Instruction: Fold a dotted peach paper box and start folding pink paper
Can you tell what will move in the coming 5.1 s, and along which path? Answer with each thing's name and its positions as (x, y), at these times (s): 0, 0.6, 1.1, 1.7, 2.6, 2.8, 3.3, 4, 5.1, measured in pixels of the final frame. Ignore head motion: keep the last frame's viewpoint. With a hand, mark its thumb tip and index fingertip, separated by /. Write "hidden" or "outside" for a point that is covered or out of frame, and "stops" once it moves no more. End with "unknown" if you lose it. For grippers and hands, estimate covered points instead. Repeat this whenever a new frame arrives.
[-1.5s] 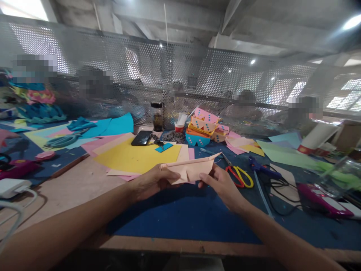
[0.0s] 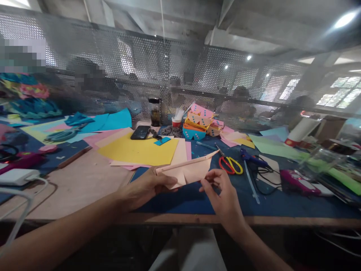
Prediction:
folded peach paper: (187, 172) (188, 184) (189, 188) (183, 198) (185, 195) (186, 192) (183, 194) stops
left hand: (181, 182)/(174, 188) (178, 200)/(185, 191) (181, 202)/(188, 186) (177, 213)/(179, 200) (174, 193)/(182, 189) (173, 202)/(187, 203) (179, 218)/(188, 213) (183, 219)/(188, 204) (185, 224)/(186, 205)
right hand: (204, 180)/(207, 177) (206, 191)/(204, 189) (197, 204)/(193, 197) (193, 208)/(191, 208) (193, 208)/(190, 209) (193, 208)/(191, 210) (192, 205)/(189, 204) (192, 205)/(190, 206) (195, 201)/(193, 207)

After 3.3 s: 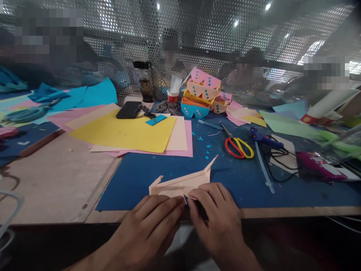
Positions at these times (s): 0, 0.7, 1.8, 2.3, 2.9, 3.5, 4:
left hand: (177, 218)/(188, 210) (181, 216)/(188, 199) (184, 223)/(186, 199) (184, 221)/(187, 199) (185, 224)/(188, 200) (187, 227)/(190, 196) (189, 230)/(189, 197)
right hand: (193, 199)/(189, 199) (192, 199)/(190, 201) (196, 194)/(194, 201) (197, 193)/(194, 199) (198, 193)/(194, 199) (201, 196)/(194, 200) (212, 199)/(204, 194)

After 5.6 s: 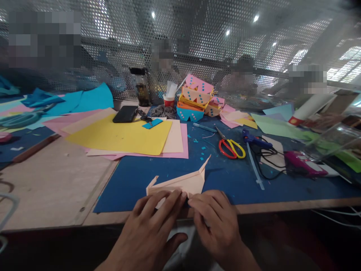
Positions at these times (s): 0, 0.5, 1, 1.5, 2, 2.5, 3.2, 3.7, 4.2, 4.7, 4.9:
left hand: (187, 229)/(188, 196) (187, 229)/(187, 197) (188, 227)/(188, 197) (188, 230)/(189, 198) (184, 223)/(188, 199) (186, 226)/(186, 197) (184, 217)/(186, 197) (184, 216)/(185, 196) (181, 215)/(185, 196) stops
right hand: (197, 208)/(188, 205) (198, 209)/(189, 206) (197, 214)/(189, 208) (197, 214)/(189, 209) (200, 212)/(191, 209) (195, 212)/(186, 207) (194, 213)/(184, 207) (192, 213)/(184, 207) (196, 215)/(187, 211) (205, 211)/(196, 205) (206, 208)/(196, 200)

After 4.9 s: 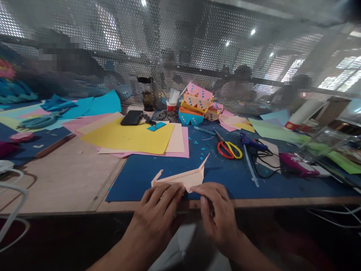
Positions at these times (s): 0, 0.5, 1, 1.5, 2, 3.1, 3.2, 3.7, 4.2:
folded peach paper: (180, 180) (181, 179) (180, 180) (180, 183) (180, 182) (180, 190) (180, 191) (184, 194) (188, 196)
left hand: (180, 208)/(186, 190) (186, 206)/(187, 191) (184, 205)/(186, 190) (174, 207)/(182, 193) (173, 207)/(182, 196) (171, 206)/(179, 204) (173, 209)/(179, 205) (171, 203)/(179, 201) (169, 197)/(178, 194)
right hand: (205, 200)/(195, 192) (195, 203)/(184, 192) (197, 199)/(186, 189) (207, 199)/(200, 192) (206, 202)/(200, 194) (219, 206)/(214, 201) (220, 205)/(216, 199) (220, 196)/(221, 179) (226, 188)/(217, 180)

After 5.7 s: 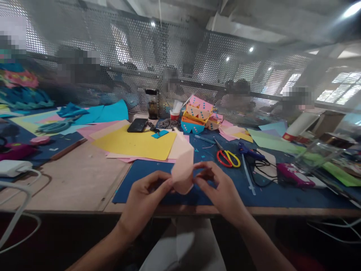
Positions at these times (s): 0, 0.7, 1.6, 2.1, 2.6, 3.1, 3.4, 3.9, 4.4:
folded peach paper: (183, 167) (185, 174) (192, 184) (186, 201) stops
left hand: (175, 180)/(175, 184) (178, 184)/(176, 189) (174, 187)/(179, 186) (173, 197)/(178, 196) (173, 195)/(176, 196) (173, 193)/(175, 193) stops
right hand: (197, 178)/(194, 168) (195, 170)/(193, 163) (196, 176)/(193, 173) (192, 193)/(187, 193) (189, 195)/(185, 196) (188, 196)/(185, 197) (190, 197)/(185, 197) stops

